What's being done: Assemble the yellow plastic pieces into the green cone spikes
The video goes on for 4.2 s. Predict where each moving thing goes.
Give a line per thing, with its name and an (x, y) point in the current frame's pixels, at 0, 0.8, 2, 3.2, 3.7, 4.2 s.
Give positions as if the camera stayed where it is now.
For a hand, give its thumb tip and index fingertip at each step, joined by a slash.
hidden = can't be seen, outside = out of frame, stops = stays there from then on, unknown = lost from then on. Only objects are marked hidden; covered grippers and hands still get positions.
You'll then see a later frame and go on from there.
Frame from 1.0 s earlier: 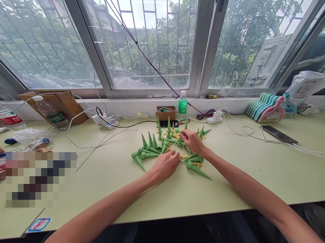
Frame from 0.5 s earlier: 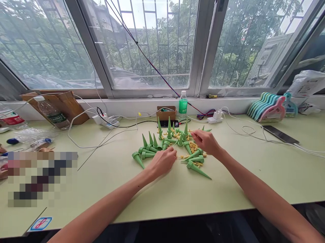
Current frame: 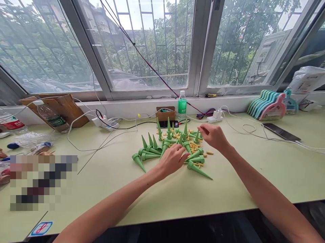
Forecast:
green cone spike: (198, 170) (198, 170) (200, 176) (189, 174) (181, 179) (181, 179)
green cone spike with yellow valve: (197, 136) (202, 132) (203, 133) hidden hidden (202, 135)
left hand: (189, 153)/(185, 155) (208, 151)/(200, 151) (215, 163)/(206, 156) (207, 162)/(203, 156) (202, 163)/(201, 159) (201, 164)/(200, 159)
right hand: (199, 128)/(201, 133) (205, 124)/(206, 129) (203, 127)/(203, 132) (197, 130)/(201, 137) (184, 133)/(185, 131) (179, 132)/(182, 137)

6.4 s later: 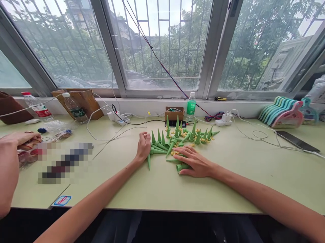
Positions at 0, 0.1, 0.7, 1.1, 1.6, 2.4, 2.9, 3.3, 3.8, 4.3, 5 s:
green cone spike: (182, 167) (181, 165) (180, 162) (182, 162) (181, 162) (177, 144) stops
green cone spike: (149, 159) (149, 160) (153, 159) (151, 152) stops
left hand: (149, 134)/(148, 133) (148, 134)/(148, 134) (152, 134)/(152, 131) (182, 157)/(182, 157) (183, 165)/(181, 162) (177, 147)/(175, 144) (176, 146)/(176, 144) (177, 146)/(174, 147) (178, 148)/(174, 149) stops
right hand: (181, 174)/(173, 158) (179, 170)/(173, 156) (179, 165)/(176, 151) (190, 146)/(185, 145) (192, 144)/(187, 145) (197, 131)/(192, 134) (191, 139)/(191, 141) (194, 142)/(192, 142) (194, 144)/(192, 143) (191, 145)/(191, 146) (192, 145)/(193, 147)

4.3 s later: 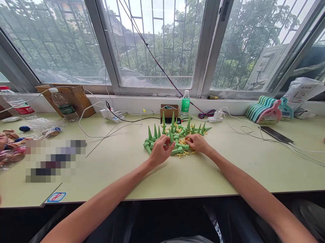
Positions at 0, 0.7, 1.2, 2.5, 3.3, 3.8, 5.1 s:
green cone spike: (171, 138) (170, 139) (168, 138) (167, 139) (167, 138) (168, 139) (171, 144)
small yellow plastic valve: hidden (188, 140) (186, 135) (173, 142) (173, 142) (173, 141) (176, 144)
left hand: (175, 143)/(171, 145) (175, 143)/(171, 146) (174, 141)/(171, 143) (172, 140)/(167, 145) (173, 140)/(169, 144) (173, 141)/(171, 143) (178, 150)/(175, 144)
right hand: (186, 141)/(185, 142) (186, 141)/(187, 143) (186, 135)/(188, 137) (176, 146)/(173, 147) (176, 146)/(174, 147) (176, 146)/(174, 147) (178, 143)/(182, 149)

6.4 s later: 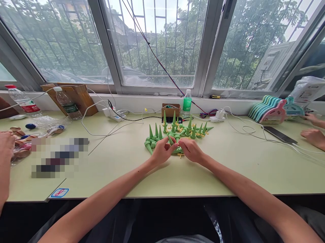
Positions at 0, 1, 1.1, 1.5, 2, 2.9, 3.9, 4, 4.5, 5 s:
green cone spike: (171, 142) (170, 142) (170, 142) (172, 141) (175, 142) (176, 147) (174, 141) (174, 141) (173, 142) (176, 142)
left hand: (178, 146)/(175, 144) (176, 144)/(173, 145) (176, 144)/(174, 145) (173, 143)/(177, 140) (172, 137)/(174, 136) (176, 144)/(175, 139) (171, 136)/(174, 151) (170, 136)/(174, 151) (170, 137)/(173, 152) (174, 141)/(170, 150)

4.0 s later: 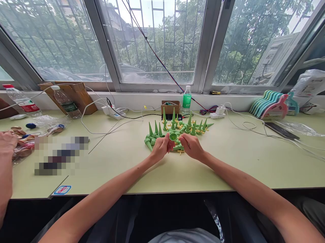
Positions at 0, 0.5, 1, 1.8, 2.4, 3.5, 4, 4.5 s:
green cone spike: (173, 138) (173, 139) (176, 139) (176, 138) (174, 138) (176, 144) (173, 136) (172, 137)
left hand: (169, 133)/(174, 148) (169, 134)/(172, 149) (174, 138)/(170, 147) (180, 145)/(179, 141) (177, 140)/(175, 134) (178, 141)/(174, 136) (169, 132)/(171, 149) (169, 132)/(173, 151)

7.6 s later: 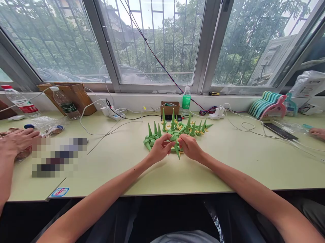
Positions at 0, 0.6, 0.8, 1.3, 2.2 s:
green cone spike: (176, 146) (176, 143) (175, 138) (172, 139) (174, 143)
left hand: (176, 142)/(172, 141) (176, 141)/(173, 136) (175, 139)/(171, 136) (170, 135)/(174, 149) (173, 140)/(175, 147)

